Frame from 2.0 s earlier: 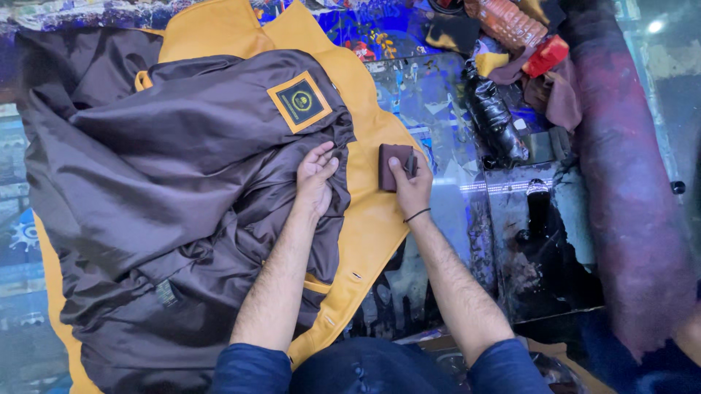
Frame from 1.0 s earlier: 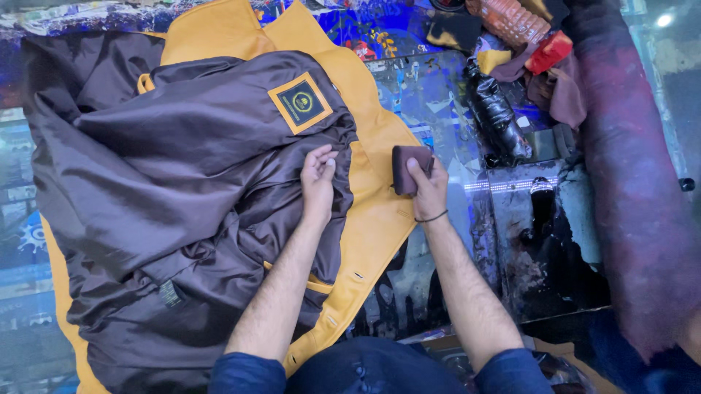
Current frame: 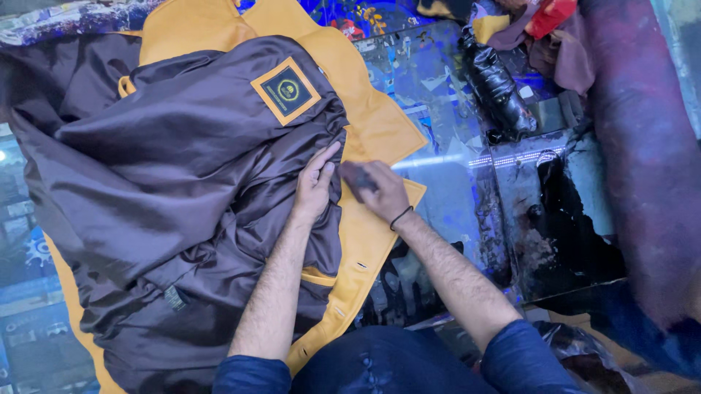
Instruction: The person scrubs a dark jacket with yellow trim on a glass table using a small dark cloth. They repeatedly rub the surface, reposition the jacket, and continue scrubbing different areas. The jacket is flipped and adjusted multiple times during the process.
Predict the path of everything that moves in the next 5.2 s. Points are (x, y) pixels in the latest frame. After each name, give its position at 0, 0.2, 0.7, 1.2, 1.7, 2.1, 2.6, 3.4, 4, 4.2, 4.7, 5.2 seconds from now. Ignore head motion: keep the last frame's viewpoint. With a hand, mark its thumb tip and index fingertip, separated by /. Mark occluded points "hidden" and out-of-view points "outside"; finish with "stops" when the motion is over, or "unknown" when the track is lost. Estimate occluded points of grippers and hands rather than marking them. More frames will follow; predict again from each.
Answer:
small dark folded cloth pad: (358, 178) (357, 167) (377, 202) (408, 188) (401, 159) (381, 149) (397, 183) (408, 176) (421, 219) (441, 197) (351, 250) (363, 179)
left hand: (334, 166)/(338, 146) (333, 166)/(337, 145) (333, 167)/(334, 147) (339, 192)/(331, 175) (363, 186)/(360, 157) (372, 196)/(347, 144) (359, 158)/(338, 145) (361, 231)/(353, 216) (331, 229)/(307, 210) (322, 219)/(313, 218) (314, 221)/(308, 224) (315, 222)/(309, 223)
right hand: (356, 184)/(357, 165) (358, 170)/(361, 151) (377, 204)/(380, 189) (395, 192)/(404, 179) (394, 157)/(400, 143) (377, 156)/(382, 141) (393, 179)/(397, 166) (409, 198)/(397, 177) (432, 220)/(424, 202) (434, 210)/(432, 195) (371, 235)/(352, 218) (364, 210)/(353, 197)

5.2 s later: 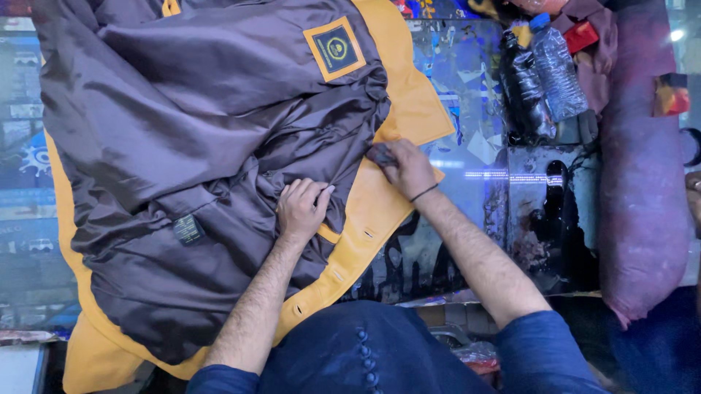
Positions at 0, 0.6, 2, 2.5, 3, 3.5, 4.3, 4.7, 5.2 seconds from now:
yellow leather jacket with dark lining: (221, 136) (221, 136) (218, 145) (222, 140) (222, 144) (220, 151) (206, 146) (206, 136) (208, 139)
small dark folded cloth pad: (382, 156) (417, 195) (375, 224) (333, 270) (308, 288) (343, 288) (325, 304) (327, 259) (337, 260)
left hand: (330, 188)/(325, 187) (324, 247)/(311, 222) (318, 293)/(321, 277) (302, 288)/(296, 271) (288, 294)/(289, 271) (284, 296)/(282, 279) (309, 263)/(305, 244) (312, 245)/(300, 240) (307, 242)/(296, 240)
right hand: (376, 187)/(369, 172) (404, 217)/(399, 202) (361, 238)/(361, 227) (335, 276)/(333, 258) (319, 283)/(315, 267) (344, 303)/(335, 282) (343, 305)/(330, 285) (338, 267)/(325, 250) (347, 268)/(343, 248)

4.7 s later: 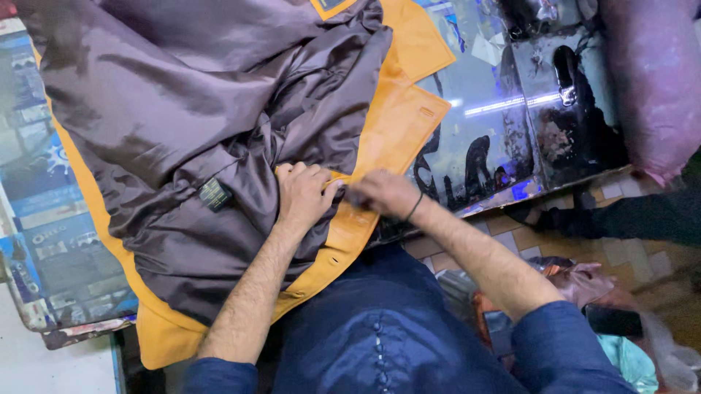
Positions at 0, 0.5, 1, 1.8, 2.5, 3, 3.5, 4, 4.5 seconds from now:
yellow leather jacket with dark lining: (214, 93) (217, 96) (222, 98) (230, 117) (226, 106) (238, 90) (254, 106) (306, 113) hidden
small dark folded cloth pad: (357, 197) (367, 194) (370, 218) (375, 208) (394, 190) (443, 106) (540, 121) (591, 113) (594, 149)
left hand: (340, 184)/(328, 182) (334, 184)/(323, 184) (331, 189)/(321, 190) (333, 190)/(320, 187) (330, 190)/(318, 187) (373, 115)/(350, 85) (357, 87)/(349, 90) outside unknown
right hand: (369, 204)/(353, 188) (378, 200)/(371, 180) (382, 207)/(372, 190) (381, 218)/(370, 204) (412, 183)/(397, 159) (451, 103)/(454, 85) (536, 123)/(548, 108) (594, 115)/(603, 104) (586, 151)/(594, 140)

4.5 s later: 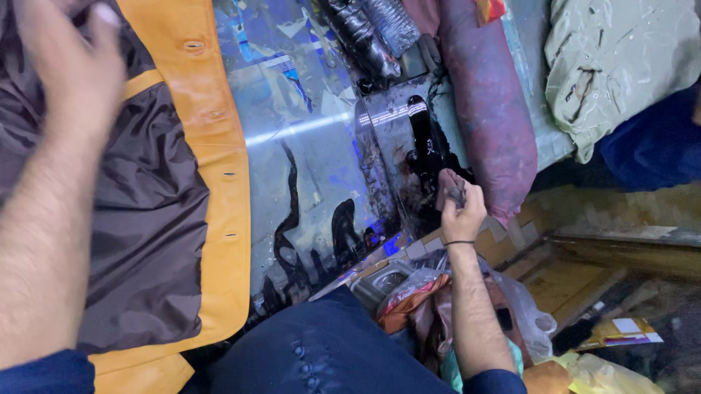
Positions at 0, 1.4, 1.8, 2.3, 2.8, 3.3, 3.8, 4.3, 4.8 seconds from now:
yellow leather jacket with dark lining: hidden outside outside outside (29, 164) stops
small dark folded cloth pad: (450, 189) (444, 179) (421, 181) (434, 189) (430, 174) (436, 191) (437, 194) (380, 226) (440, 194)
right hand: (444, 191)/(449, 181) (439, 184)/(443, 173) (428, 181)/(435, 171) (432, 189)/(434, 177) (440, 186)/(438, 174) (435, 201)/(447, 175) (433, 199)/(444, 180) (393, 229)/(397, 213) (447, 194)/(447, 185)

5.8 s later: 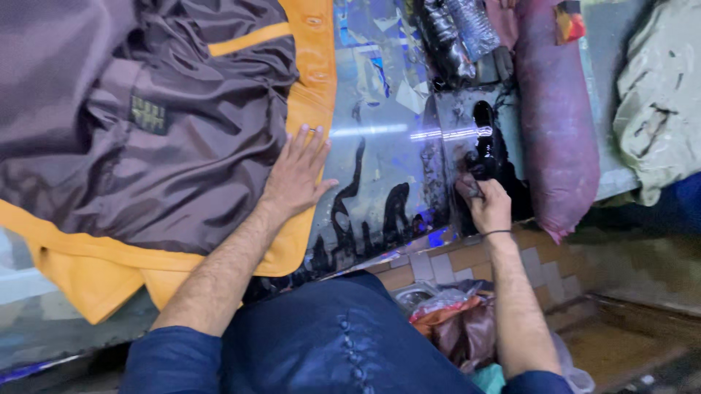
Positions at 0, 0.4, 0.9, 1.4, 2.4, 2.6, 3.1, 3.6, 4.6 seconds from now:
yellow leather jacket with dark lining: (121, 82) (92, 56) (98, 45) (110, 44) (118, 50) (119, 50) (117, 60) (122, 77) (132, 109)
small dark folded cloth pad: (469, 188) (488, 191) (457, 181) (334, 120) (330, 166) (324, 133) (311, 187) (296, 196) (290, 222)
left hand: (334, 182)/(327, 142) (282, 145)/(279, 107) (276, 123)/(251, 109) (263, 110)/(258, 116) (262, 116)/(254, 122) (261, 113)/(255, 119) (250, 132)/(243, 132) (248, 138)/(242, 143) (247, 151)/(234, 145)
right hand: (483, 192)/(483, 185) (502, 195)/(504, 192) (444, 182)/(451, 177) (334, 137)/(325, 120) (340, 163)/(332, 151) (332, 136)/(327, 124) (325, 199)/(308, 181) (318, 185)/(300, 167) (306, 229)/(285, 219)

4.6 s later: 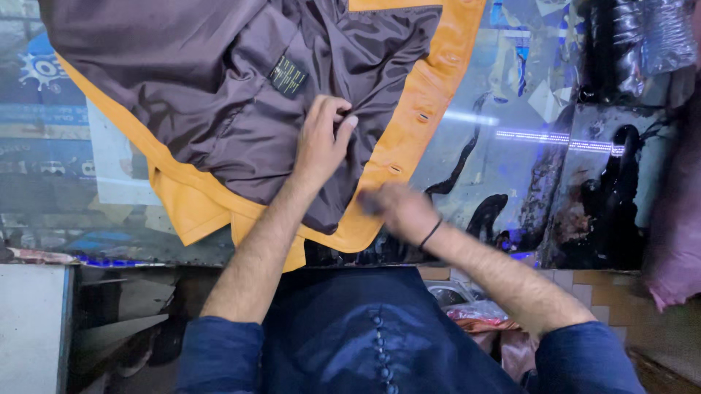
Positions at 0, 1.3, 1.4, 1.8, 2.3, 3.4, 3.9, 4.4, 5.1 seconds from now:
yellow leather jacket with dark lining: (263, 55) (250, 77) (249, 84) (242, 67) (245, 45) (246, 5) (250, 35) (237, 26) (226, 1)
small dark folded cloth pad: (371, 201) (332, 252) (353, 224) (336, 254) (417, 215) (479, 74) (396, 249) (340, 234) (400, 274)
left hand: (355, 122)/(344, 112) (319, 214)/(329, 200) (319, 212)/(329, 198) (314, 216)/(326, 205) (311, 217)/(325, 207) (311, 219)/(324, 206) (293, 231)/(304, 210) (268, 253)/(271, 242) (79, 2)/(122, 7)
right hand: (385, 213)/(368, 197) (352, 254)/(344, 229) (348, 252)/(342, 230) (360, 256)/(361, 237) (395, 229)/(400, 214) (465, 78)/(479, 64) (410, 238)/(403, 223) (342, 234)/(349, 221) (412, 279)/(430, 257)

